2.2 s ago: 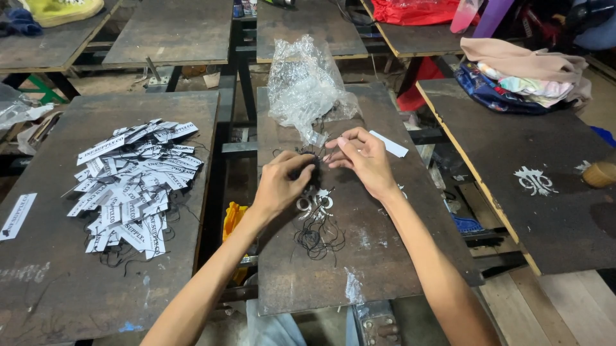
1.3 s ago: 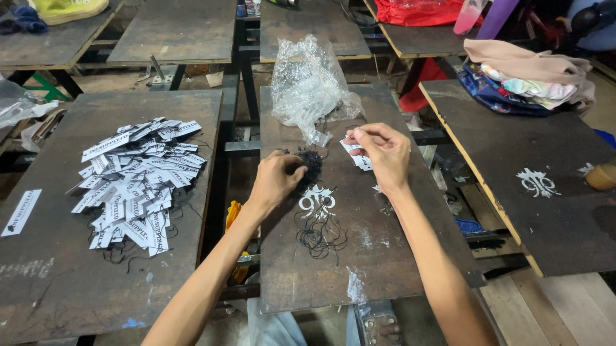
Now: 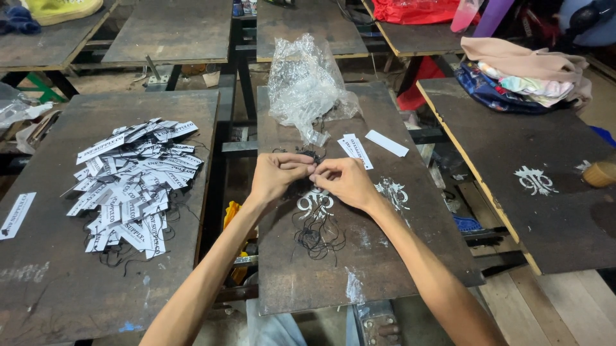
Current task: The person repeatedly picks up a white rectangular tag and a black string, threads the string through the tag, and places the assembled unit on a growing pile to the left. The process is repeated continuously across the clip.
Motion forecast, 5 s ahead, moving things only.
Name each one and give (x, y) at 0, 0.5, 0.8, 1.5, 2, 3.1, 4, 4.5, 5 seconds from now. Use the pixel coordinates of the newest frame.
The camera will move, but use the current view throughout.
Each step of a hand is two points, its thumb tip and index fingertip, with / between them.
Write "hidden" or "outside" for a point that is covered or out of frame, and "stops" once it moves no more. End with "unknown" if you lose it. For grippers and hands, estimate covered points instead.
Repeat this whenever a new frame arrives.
white printed tag: (358, 151) (358, 151) (358, 151) (358, 151) (365, 155) (344, 134) (335, 140) (336, 140) (314, 128)
black string: (314, 171) (309, 165) (305, 164) (303, 161) (301, 162) (305, 165) (316, 167) (309, 167) (328, 142)
left hand: (312, 170)/(310, 158) (305, 160)/(306, 151) (305, 158)/(305, 152) (301, 158)/(304, 152) (300, 158)/(302, 152) (304, 161)/(306, 157) (315, 165)/(319, 165) (309, 167)/(313, 166) (290, 150)/(291, 151)
right hand: (313, 179)/(311, 177) (360, 166)/(364, 158) (365, 166)/(369, 157) (363, 171)/(370, 156) (365, 172)/(370, 157) (335, 157)/(336, 145) (322, 165)/(342, 145) (314, 172)/(312, 170) (371, 127)/(367, 126)

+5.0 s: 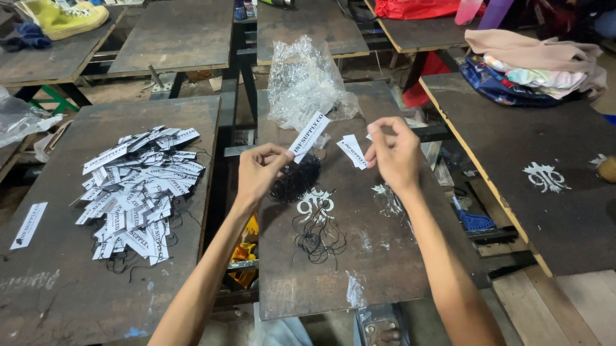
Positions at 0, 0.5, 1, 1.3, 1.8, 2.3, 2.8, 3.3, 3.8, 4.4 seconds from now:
white printed tag: (308, 136) (262, 112) (109, 123) (113, 158) hidden hidden hidden hidden hidden hidden
white printed tag: (356, 150) (356, 150) (356, 150) (356, 150) (356, 150) (356, 150) (356, 150) (356, 150) (356, 150) (352, 164)
black string: (330, 145) (255, 137) (117, 141) hidden hidden hidden hidden hidden hidden hidden
black string: hidden hidden hidden (331, 191) (331, 191) (324, 175) (328, 171) (327, 164) (325, 161) (322, 158)
left hand: (292, 154)/(293, 156) (254, 134)/(255, 133) (113, 139)/(119, 136) (92, 144)/(98, 145) (186, 121)/(190, 127) (324, 180)/(326, 169) (329, 179)/(328, 173) (324, 167)/(324, 163) (307, 167)/(304, 160) (321, 161)/(323, 150)
right hand: (373, 129)/(370, 128) (352, 146)/(352, 144) (346, 151)/(345, 154) (338, 193)/(336, 192) (333, 193)/(334, 193) (328, 168)/(328, 167) (332, 156)/(331, 163) (344, 146)/(345, 148) (359, 166)/(359, 161) (362, 170)/(364, 157)

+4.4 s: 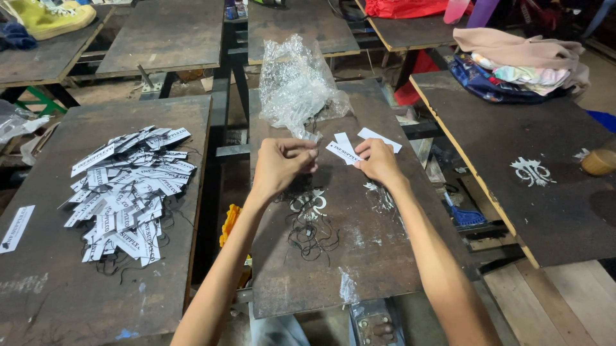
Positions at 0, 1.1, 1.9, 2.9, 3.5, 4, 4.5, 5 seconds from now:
white printed tag: (344, 153) (344, 153) (328, 152) (310, 166) (313, 164) (311, 169) (313, 166) (300, 152)
black string: (316, 153) (302, 170) (297, 169) (292, 167) (296, 167) (302, 167) (315, 150) (282, 155)
left hand: (314, 155)/(316, 145) (301, 166)/(303, 164) (296, 166)/(297, 161) (293, 167)/(301, 161) (295, 166)/(298, 161) (303, 168)/(306, 165) (291, 169)/(296, 167) (278, 156)/(282, 157)
right hand: (356, 165)/(357, 153) (357, 162)/(359, 156) (342, 156)/(343, 146) (321, 166)/(321, 160) (320, 166)/(318, 155) (308, 160)/(305, 164) (341, 128)/(343, 132) (351, 136)/(349, 139)

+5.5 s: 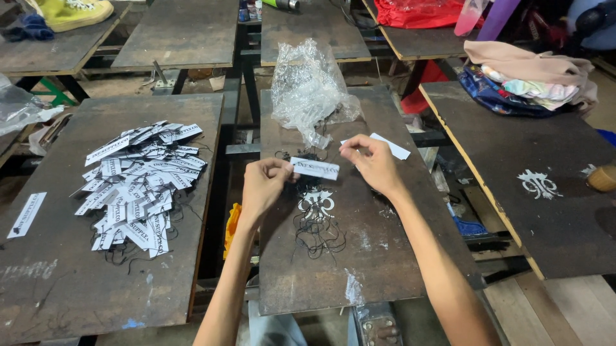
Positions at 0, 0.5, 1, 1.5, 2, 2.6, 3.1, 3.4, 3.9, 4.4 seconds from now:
white printed tag: (315, 168) (273, 142) (147, 141) (151, 156) (145, 160) stops
white printed tag: (346, 143) (346, 143) (346, 143) (346, 143) (357, 153) (327, 154) (312, 180) (314, 179) (294, 179) (289, 180)
black string: (293, 166) (250, 153) (143, 162) hidden hidden hidden hidden hidden hidden hidden
left hand: (293, 167)/(296, 166) (257, 155)/(257, 150) (145, 161)/(146, 162) (128, 164)/(119, 179) (161, 147)/(159, 152) (264, 146)/(262, 143) (306, 160)/(280, 151) (307, 178)/(284, 148) (294, 173)/(302, 162) (290, 174)/(298, 164)
right hand: (339, 149)/(339, 150) (343, 151)/(341, 145) (344, 152)/(342, 147) (354, 146)/(353, 143) (360, 167)/(365, 166) (342, 166)/(341, 159) (326, 177)/(323, 172) (323, 180)/(319, 162) (350, 238)/(342, 229) (347, 229)/(342, 225)

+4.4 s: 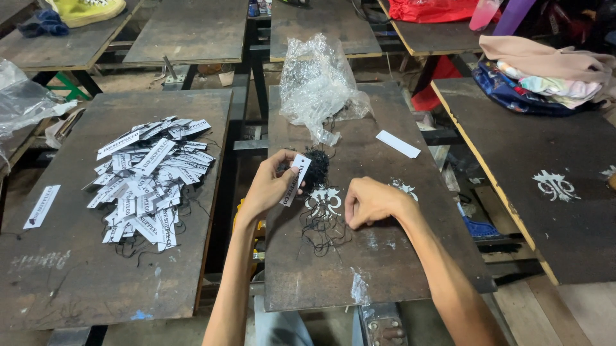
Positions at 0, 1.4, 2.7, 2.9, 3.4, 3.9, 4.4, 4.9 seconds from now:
white printed tag: (295, 179) (306, 186) (311, 186) (311, 187) (310, 187) (310, 185) (315, 180) (313, 189)
black string: (346, 229) (351, 183) (328, 171) (328, 172) (327, 170) (325, 171) (327, 170) (321, 168)
left hand: (297, 171)/(305, 161) (308, 178)/(318, 164) (314, 180)/(321, 162) (315, 180)/(321, 162) (315, 180)/(322, 162) (315, 179)/(321, 162) (323, 178)/(321, 167) (319, 169)/(320, 167)
right hand: (354, 228)/(349, 224) (354, 158)/(356, 157) (329, 171)/(326, 147) (328, 174)/(325, 147) (330, 169)/(334, 148) (329, 170)/(333, 153) (330, 170)/(335, 156) (324, 173)/(318, 166)

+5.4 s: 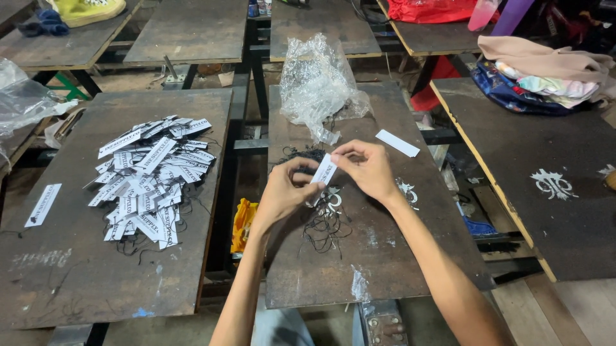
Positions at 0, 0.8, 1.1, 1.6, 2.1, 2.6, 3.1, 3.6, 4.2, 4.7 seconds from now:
white printed tag: (321, 177) (307, 161) (299, 159) (276, 140) (182, 129) (138, 147) (133, 148) (133, 144) (136, 150) (136, 150)
black string: (331, 157) (346, 142) (350, 138) (290, 122) (178, 111) hidden hidden hidden hidden hidden
black string: hidden hidden hidden hidden hidden hidden hidden (338, 199) (333, 205) (334, 177)
left hand: (327, 187)/(321, 169) (298, 170)/(296, 158) (292, 167)/(289, 155) (274, 157)/(264, 145) (197, 145)/(176, 134) (149, 154)/(132, 155) (139, 155)/(123, 154) (140, 150)/(133, 145) (297, 165)/(298, 162) (328, 179)/(332, 191)
right hand: (331, 158)/(330, 153) (368, 130)/(368, 126) (375, 133)/(377, 130) (360, 152)/(358, 148) (358, 153)/(357, 149) (357, 155)/(355, 150) (340, 182)/(342, 184) (343, 198)/(341, 195) (333, 202)/(331, 198) (334, 168)/(335, 163)

